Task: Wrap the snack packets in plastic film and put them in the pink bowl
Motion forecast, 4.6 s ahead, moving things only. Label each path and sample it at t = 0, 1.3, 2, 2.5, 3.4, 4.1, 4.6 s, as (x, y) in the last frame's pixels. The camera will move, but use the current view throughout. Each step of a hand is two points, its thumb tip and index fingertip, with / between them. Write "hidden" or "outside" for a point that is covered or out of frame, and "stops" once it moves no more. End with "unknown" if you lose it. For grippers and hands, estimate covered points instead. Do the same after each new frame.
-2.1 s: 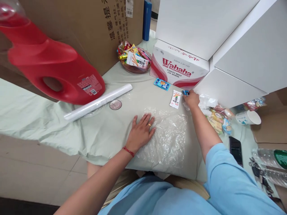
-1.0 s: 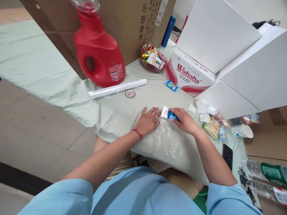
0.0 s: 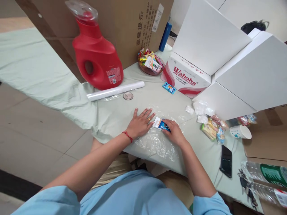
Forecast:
clear plastic film sheet: (161, 137) (161, 137) (161, 137) (159, 134) (158, 131) (163, 122) (161, 119)
left hand: (154, 122)/(156, 115) (153, 121)/(156, 114) (133, 143)/(143, 133) (137, 134)/(137, 136) (134, 135)/(140, 133) (147, 118)/(141, 123) (133, 110)/(132, 110)
right hand: (164, 130)/(161, 121) (157, 131)/(156, 122) (171, 157)/(167, 152) (173, 136)/(172, 135) (163, 138)/(164, 125) (178, 130)/(175, 130) (170, 129)/(164, 127)

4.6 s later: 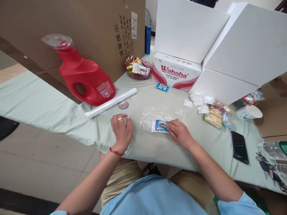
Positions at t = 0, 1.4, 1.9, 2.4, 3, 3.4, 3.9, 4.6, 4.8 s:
blue and white snack packet: (161, 126) (161, 124) (158, 125) (169, 125) (166, 127) (165, 127) (156, 125) (168, 125) (180, 130)
clear plastic film sheet: (159, 119) (159, 121) (158, 124) (174, 127) (170, 129) (169, 128) (157, 125) hidden hidden
left hand: (128, 117)/(128, 117) (159, 131)/(163, 127) (139, 117)/(138, 117) (166, 126)/(166, 129) (166, 136)/(169, 129) (166, 136)/(170, 130) (160, 145)/(166, 137) (148, 145)/(154, 143) (151, 143)/(157, 142)
right hand: (169, 127)/(163, 126) (164, 128)/(158, 127) (159, 130)/(157, 132) (163, 134)/(157, 131) (178, 126)/(180, 125) (176, 124)/(179, 126) (159, 120)/(159, 121) (169, 127)/(168, 121) (188, 131)/(187, 127)

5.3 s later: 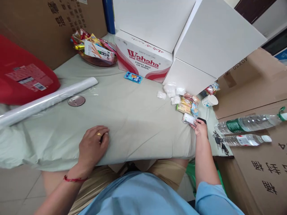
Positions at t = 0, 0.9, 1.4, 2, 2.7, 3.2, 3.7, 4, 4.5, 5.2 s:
roll of plastic film: (48, 100) (48, 100) (48, 100) (48, 100) (47, 97) (47, 103) (47, 101) (59, 103) stops
small white film-wrapped packet: (161, 95) (162, 95) (150, 106) (150, 107) (150, 107) (150, 106) (151, 106) (151, 107) (150, 107) (161, 102)
pink bowl: (97, 56) (97, 56) (97, 56) (97, 56) (97, 56) (97, 56) (97, 56) (97, 56) (97, 58) (147, 91)
heap of assorted small snacks: (93, 47) (93, 47) (93, 47) (93, 47) (93, 47) (93, 47) (93, 47) (93, 47) (93, 52) (145, 88)
left hand: (106, 133)/(110, 132) (106, 134)/(111, 133) (108, 116)/(113, 116) (134, 77)/(129, 74) (36, 107)/(34, 97) (28, 112)/(22, 115) (45, 114)/(17, 112) (95, 86)/(92, 81) (110, 72)/(105, 66) (134, 87)/(128, 90)
right hand: (193, 118)/(196, 119) (164, 97)/(164, 94) (154, 109)/(152, 107) (153, 109)/(149, 108) (153, 109)/(150, 108) (154, 109)/(151, 108) (153, 108)/(151, 108) (153, 109)/(150, 108) (153, 108)/(150, 108) (161, 103)/(159, 104)

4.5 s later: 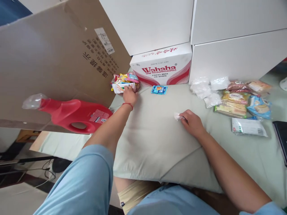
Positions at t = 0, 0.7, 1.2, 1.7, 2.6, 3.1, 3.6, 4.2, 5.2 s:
blue and white snack packet: (249, 127) (249, 127) (249, 127) (249, 127) (249, 127) (244, 125) (244, 137) (185, 147) (171, 144)
small white film-wrapped packet: (178, 116) (189, 109) (191, 108) (190, 109) (198, 111) hidden hidden hidden hidden
pink bowl: (127, 86) (165, 104) (167, 90) (130, 135) (164, 160) (171, 157) stops
heap of assorted small snacks: (124, 82) (164, 101) (165, 93) stops
left hand: (137, 93)/(133, 89) (147, 108)/(144, 111) (154, 95)/(152, 102) (100, 136)/(114, 135) (145, 164)/(145, 170) (137, 159)/(140, 153) (146, 160)/(148, 160) stops
right hand: (181, 118)/(178, 118) (189, 111)/(187, 111) (192, 108)/(191, 111) (188, 109)/(188, 111) (196, 112)/(191, 108) (244, 123)/(242, 116) (238, 134)/(248, 132) (186, 151)/(186, 135) (232, 106)/(227, 103)

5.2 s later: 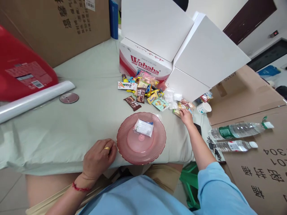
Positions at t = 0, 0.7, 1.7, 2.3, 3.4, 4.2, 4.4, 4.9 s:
small white film-wrapped packet: (173, 105) (173, 105) (173, 105) (173, 122) (177, 96) (179, 98) stops
green-yellow cracker packet: (179, 112) (178, 116) (142, 142) (137, 143) stops
yellow cake packet: (183, 106) (183, 106) (183, 106) (183, 106) (183, 106) (179, 109) (177, 110) (160, 117)
right hand: (181, 112)/(179, 110) (177, 115)/(181, 114) (141, 140)/(137, 140) (165, 119)/(163, 120) (181, 92)/(185, 89) (177, 110)/(179, 110) (175, 110)/(177, 111) (162, 113)/(163, 111)

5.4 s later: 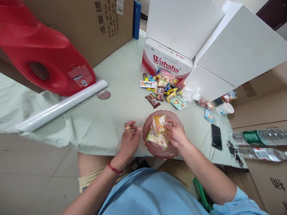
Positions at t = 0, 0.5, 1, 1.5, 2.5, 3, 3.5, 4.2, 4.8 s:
yellow cake packet: (159, 124) (152, 126) stops
light blue snack packet: (209, 116) (209, 116) hidden hidden (173, 127) (176, 128) stops
pale orange snack packet: (210, 106) (210, 106) (210, 106) (210, 106) (210, 106) (210, 106) (208, 107) (183, 116) (161, 116)
left hand: (141, 128)/(138, 124) (149, 135)/(147, 131) (124, 132)/(125, 132) (124, 132)/(126, 132) (126, 131)/(126, 132) (123, 135)/(126, 132) (124, 136)/(125, 134) (124, 133)/(126, 134) (124, 133)/(126, 133)
right hand: (162, 123)/(166, 120) (155, 127)/(154, 125) unknown

